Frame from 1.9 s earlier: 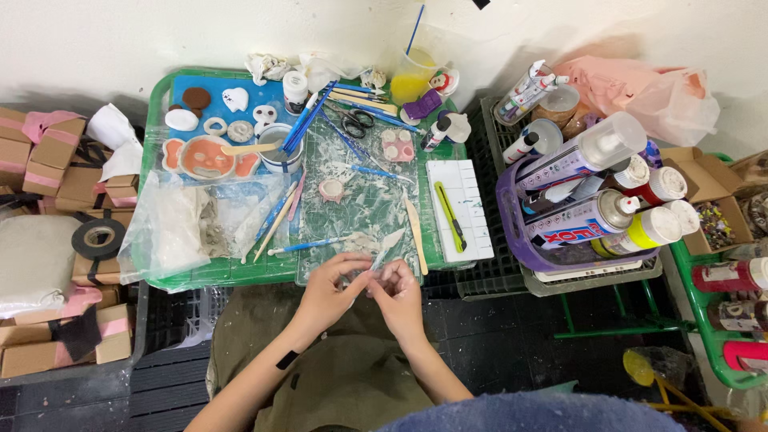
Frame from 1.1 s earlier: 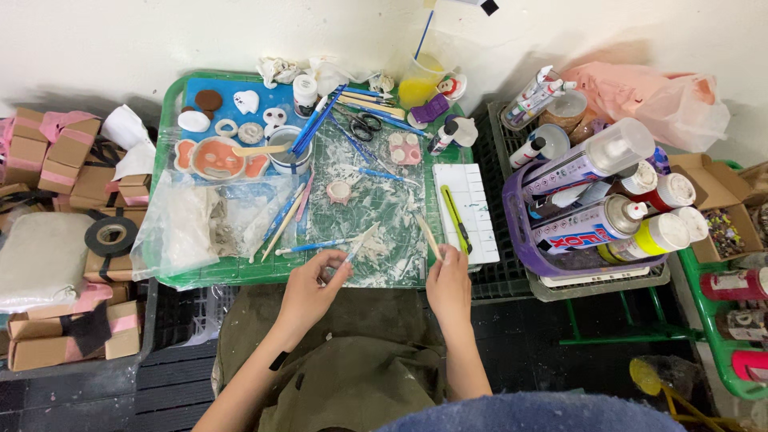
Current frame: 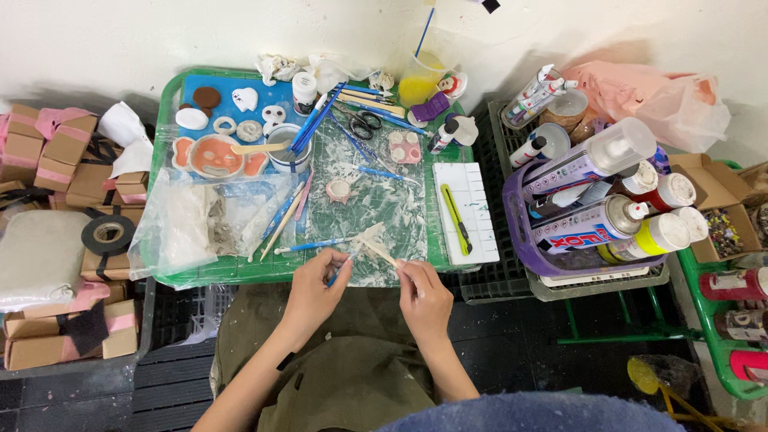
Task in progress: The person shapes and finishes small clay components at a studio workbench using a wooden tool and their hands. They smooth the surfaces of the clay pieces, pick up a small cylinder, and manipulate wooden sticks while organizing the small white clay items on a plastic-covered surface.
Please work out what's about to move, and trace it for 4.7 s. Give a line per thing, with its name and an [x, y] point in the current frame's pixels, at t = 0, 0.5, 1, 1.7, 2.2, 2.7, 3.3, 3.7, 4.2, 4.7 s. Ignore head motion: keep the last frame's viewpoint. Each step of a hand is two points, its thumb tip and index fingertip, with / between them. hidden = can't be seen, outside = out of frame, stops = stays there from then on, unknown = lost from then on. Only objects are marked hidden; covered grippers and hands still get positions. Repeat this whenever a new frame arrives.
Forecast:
wooden modeling knife: [386, 256] [389, 256] [392, 253] [387, 261] [407, 250] [385, 258] [380, 261] [400, 255] [394, 259] [393, 259]
right hand: [399, 269]/[402, 263] [401, 269]/[404, 265] [402, 265]/[404, 259] [400, 271]/[404, 269] [418, 262]/[421, 259] [396, 272]/[398, 267] [389, 275]/[392, 270] [408, 268]/[411, 262] [400, 269]/[404, 265] [399, 267]/[402, 263]

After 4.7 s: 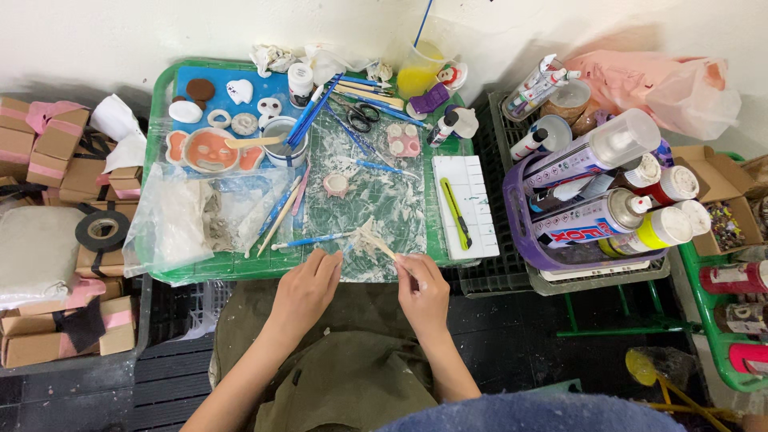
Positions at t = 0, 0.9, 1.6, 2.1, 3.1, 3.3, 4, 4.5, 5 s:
clay-coated blue sculpting tool: [346, 247] [344, 248] [331, 259] [348, 263] [348, 265] [346, 261] [326, 254] [339, 248] [389, 267]
wooden modeling knife: [391, 254] [393, 248] [401, 250] [401, 256] [402, 258] [399, 257] [408, 247] [412, 238] [415, 239]
left hand: [338, 265]/[336, 258] [339, 265]/[335, 260] [328, 272]/[323, 267] [340, 274]/[346, 265] [342, 277]/[347, 268] [340, 270]/[340, 265] [325, 264]/[318, 256] [328, 258]/[335, 253] [377, 278]/[376, 252]
right hand: [397, 263]/[400, 258] [398, 258]/[400, 253] [404, 260]/[406, 249] [401, 265]/[404, 253] [405, 266]/[409, 255] [403, 267]/[407, 256] [418, 261]/[405, 254] [412, 260]/[417, 248] [394, 269]/[384, 266]

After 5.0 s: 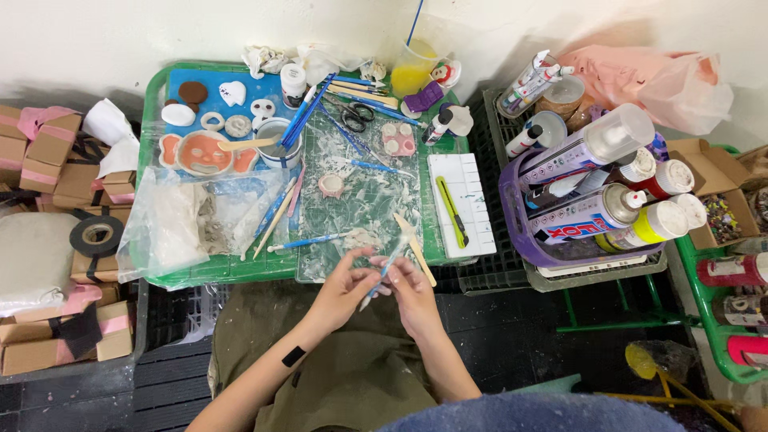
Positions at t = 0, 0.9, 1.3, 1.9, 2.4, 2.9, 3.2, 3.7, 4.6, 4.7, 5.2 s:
clay-coated blue sculpting tool: [386, 266] [403, 255] [405, 262] [390, 261] [402, 260] [394, 252] [400, 241] [394, 258] [397, 262] [398, 263] [412, 259]
blue sculpting tool with white tips: [307, 242] [307, 235] [301, 238] [309, 241] [310, 246] [304, 245] [304, 242] [328, 247] [341, 261] [340, 258] [332, 257]
left hand: [375, 278]/[374, 252] [283, 249]/[283, 238] [278, 255]/[276, 242] [284, 254]/[286, 243] [285, 256]/[286, 246] [281, 257]/[282, 245] [280, 257]/[281, 245] [309, 266]/[317, 245] [322, 280]/[335, 265] [317, 277]/[331, 261] [314, 274]/[324, 258]
right hand: [392, 269]/[382, 266] [411, 264]/[411, 259] [407, 273]/[405, 267] [398, 267]/[396, 262] [406, 268]/[404, 266] [403, 259]/[402, 256] [409, 252]/[409, 246] [399, 265]/[401, 263] [401, 268]/[404, 264] [401, 267]/[406, 265] [415, 264]/[417, 257]

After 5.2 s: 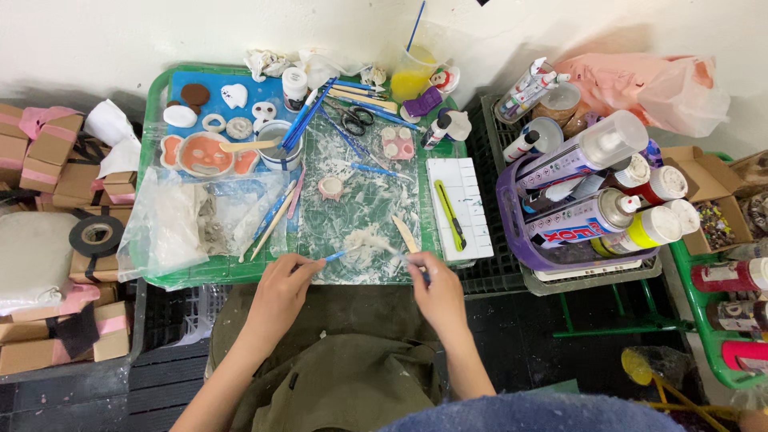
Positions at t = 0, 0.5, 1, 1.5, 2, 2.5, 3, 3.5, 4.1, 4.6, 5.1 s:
blue sculpting tool with white tips: [329, 258] [305, 252] [312, 249] [346, 240] [380, 200] [360, 199] [362, 201] [365, 204] [374, 194] [370, 200] [367, 216]
left hand: [311, 276]/[321, 260] [290, 268]/[289, 256] [295, 264]/[300, 252] [329, 253]/[324, 250] [331, 231]/[318, 215] [339, 201]/[312, 162] [338, 197]/[311, 161] [338, 199]/[311, 161] stops
right hand: [411, 265]/[413, 258] [409, 262]/[403, 253] [403, 266]/[398, 249] [365, 265]/[359, 251] [381, 209]/[383, 201] [368, 206]/[369, 200] [372, 208]/[375, 204] [376, 211]/[379, 205] [383, 202]/[380, 194] [381, 208]/[379, 201] [379, 227]/[374, 220]

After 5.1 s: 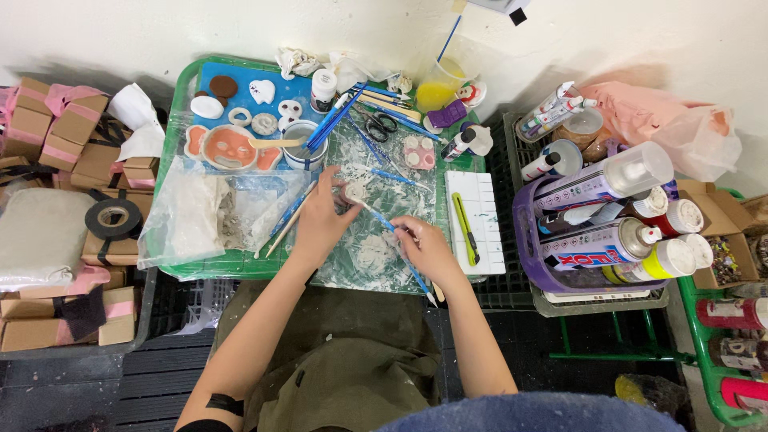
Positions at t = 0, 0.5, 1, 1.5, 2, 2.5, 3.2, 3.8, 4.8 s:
blue sculpting tool with white tips: [386, 222] [387, 213] [382, 227] [392, 213] [389, 208] [395, 221] [385, 223] [392, 232] [413, 244]
right hand: [398, 234]/[392, 227] [398, 224]/[396, 215] [391, 237]/[388, 231] [403, 226]/[400, 216] [399, 216]/[394, 211] [404, 231]/[399, 227] [390, 233]/[390, 221] [400, 242]/[401, 233] [414, 259]/[413, 249]

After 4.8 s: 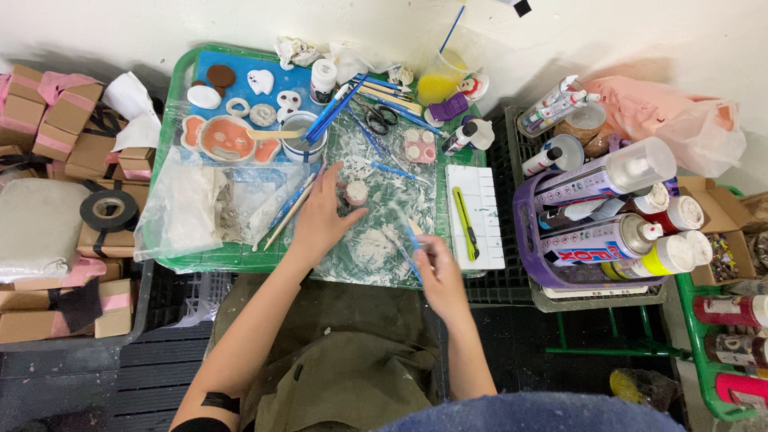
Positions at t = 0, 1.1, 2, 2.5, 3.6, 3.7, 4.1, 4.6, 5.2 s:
blue sculpting tool with white tips: [413, 239] [391, 258] [388, 274] [384, 236] [370, 232] [370, 232] [379, 234] [367, 230] [382, 239]
small pink clay-topped cylinder: [355, 192] [341, 207] stops
left hand: [362, 212]/[339, 165] [346, 221]/[324, 176] stops
right hand: [415, 255]/[413, 244] [399, 276]/[398, 266] [402, 282]/[396, 275] [393, 250]/[386, 238] [380, 250]/[373, 233] [382, 252]/[375, 235] [390, 254]/[383, 236] [379, 249]/[371, 234] [391, 256]/[383, 239]

